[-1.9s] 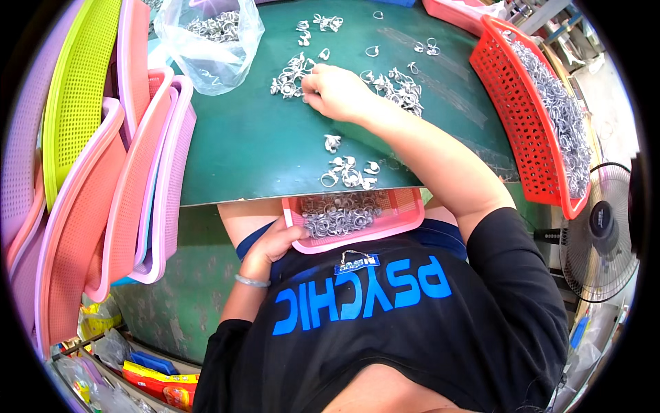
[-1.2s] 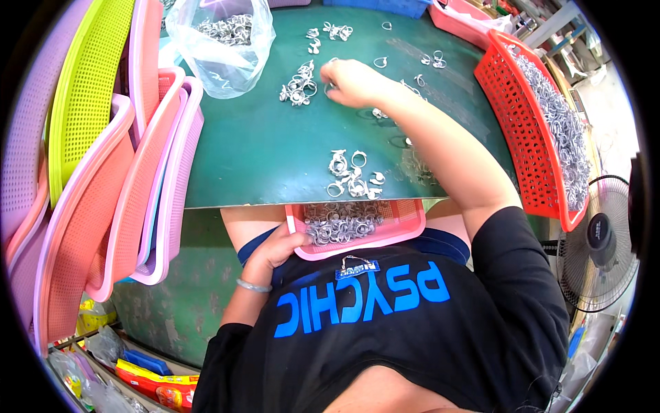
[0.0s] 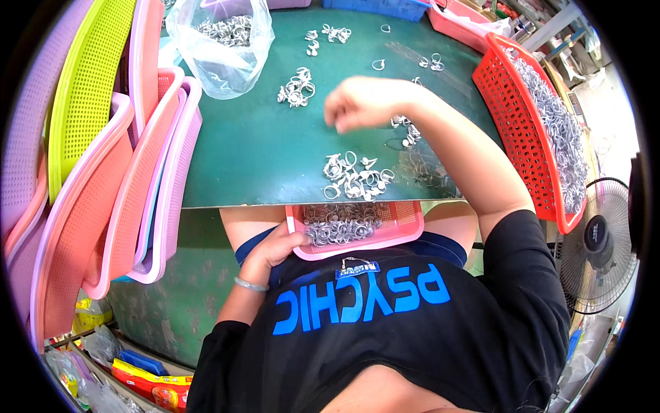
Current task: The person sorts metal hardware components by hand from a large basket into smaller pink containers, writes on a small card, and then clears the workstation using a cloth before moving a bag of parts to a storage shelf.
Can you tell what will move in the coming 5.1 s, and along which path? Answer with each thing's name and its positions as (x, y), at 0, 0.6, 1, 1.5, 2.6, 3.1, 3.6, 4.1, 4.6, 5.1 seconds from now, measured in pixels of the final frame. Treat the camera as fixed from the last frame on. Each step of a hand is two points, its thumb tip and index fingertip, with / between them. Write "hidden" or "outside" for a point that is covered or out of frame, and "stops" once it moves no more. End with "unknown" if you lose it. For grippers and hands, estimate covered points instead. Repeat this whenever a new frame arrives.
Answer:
right hand: (345, 130)/(335, 122) (345, 101)/(337, 100) (315, 91)/(310, 82) (354, 138)/(340, 139) (351, 86)/(344, 80) (346, 93)/(328, 76) (337, 90)/(329, 84) (322, 103)/(315, 101) (306, 70)/(307, 65) (323, 83)/(326, 85)

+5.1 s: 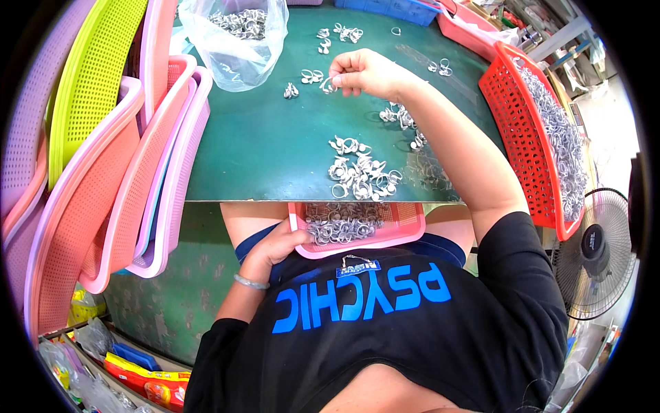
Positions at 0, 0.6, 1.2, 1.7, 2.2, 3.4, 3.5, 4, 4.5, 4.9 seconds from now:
right hand: (333, 82)/(336, 84) (312, 78)/(306, 70) (310, 144)/(307, 138) (418, 134)/(423, 126) (428, 155)/(429, 141) (407, 187)/(403, 171) (420, 149)/(422, 135) (393, 188)/(391, 181) (426, 110)/(426, 103) (422, 117)/(416, 98)

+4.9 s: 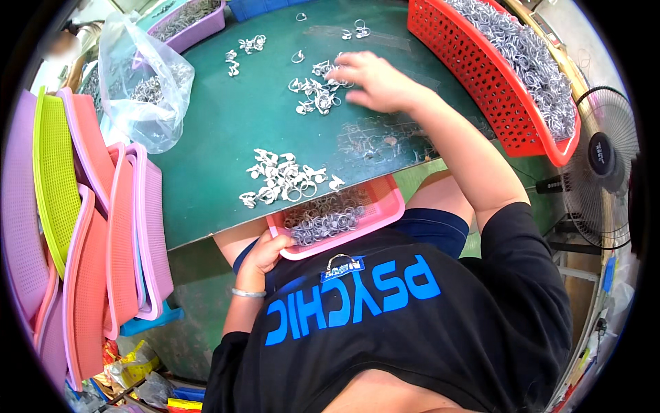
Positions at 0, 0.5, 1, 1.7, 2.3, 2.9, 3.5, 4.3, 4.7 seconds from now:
right hand: (351, 89)/(335, 74) (374, 87)/(363, 76) (379, 84)/(368, 73) (396, 95)/(391, 86) (371, 88)/(370, 75) (378, 89)/(370, 78) (385, 108)/(377, 102) (342, 106)/(338, 94) (356, 91)/(361, 89)

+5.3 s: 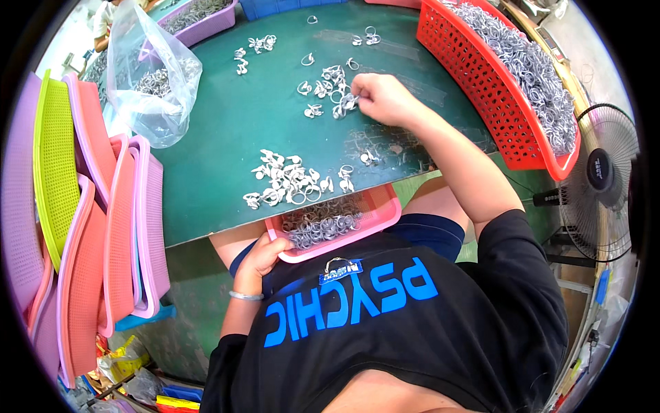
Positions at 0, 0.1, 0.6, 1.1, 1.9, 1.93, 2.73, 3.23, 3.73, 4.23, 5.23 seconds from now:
tangled bunch of silver ring clips: (345, 103) (354, 98) (381, 84) (399, 92) (389, 80) (389, 80) (379, 91) (385, 86) (383, 90) (357, 103) hidden
right hand: (363, 98)/(357, 91) (375, 91)/(370, 88) (398, 82)/(391, 75) (412, 86)/(402, 78) (396, 79)/(392, 78) (395, 80)/(392, 79) (391, 82)/(388, 80) (393, 80)/(383, 80) (393, 81)/(385, 83) (364, 103)/(349, 90) (330, 180)/(323, 158)

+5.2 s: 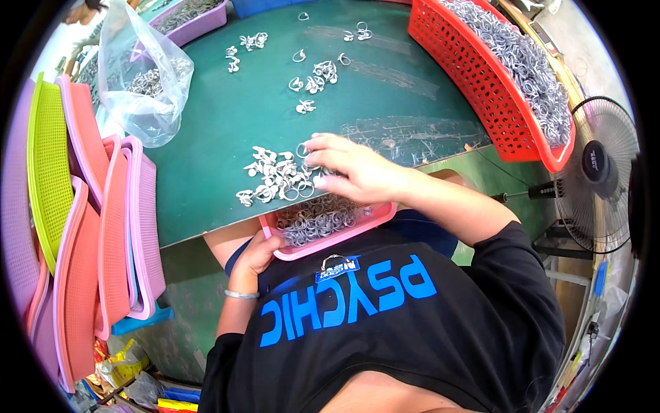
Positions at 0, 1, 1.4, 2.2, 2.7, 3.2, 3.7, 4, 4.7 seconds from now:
right hand: (323, 175)/(316, 153) (332, 73)/(331, 71) (314, 87)/(318, 77) (326, 100)/(316, 94) (295, 102)/(294, 89) (337, 82)/(337, 75) (358, 76)/(343, 63) (351, 105)/(339, 106) (339, 63)/(336, 64)

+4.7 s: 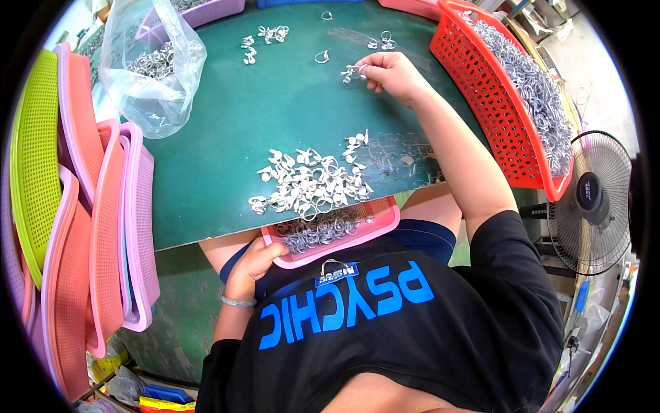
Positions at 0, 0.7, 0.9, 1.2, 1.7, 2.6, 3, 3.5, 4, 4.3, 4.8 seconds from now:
silver metal ring clip: (322, 57) (322, 57) (322, 57) (316, 138) hidden hidden hidden hidden hidden hidden hidden
silver metal ring clip: (327, 15) (327, 15) (327, 15) (327, 15) (327, 15) (327, 15) (328, 17) (326, 129) (316, 120) stops
silver metal ring clip: (250, 56) (250, 56) (250, 56) (250, 56) (250, 56) (250, 56) (250, 56) (250, 56) (251, 60) (276, 147) (276, 147)
silver metal ring clip: (247, 42) (247, 42) (247, 42) (247, 42) (247, 42) (247, 42) (247, 42) (247, 42) (247, 42) (247, 42) (277, 95)
right hand: (361, 70)/(357, 71) (361, 104)/(339, 99) (335, 62)/(321, 51) (330, 127)/(322, 126) (352, 72)/(356, 60) (374, 73)/(374, 69) (326, 23)/(332, 16) (332, 156)/(334, 144) (253, 73)/(249, 65) (263, 89)/(255, 83) (281, 93)/(272, 95)

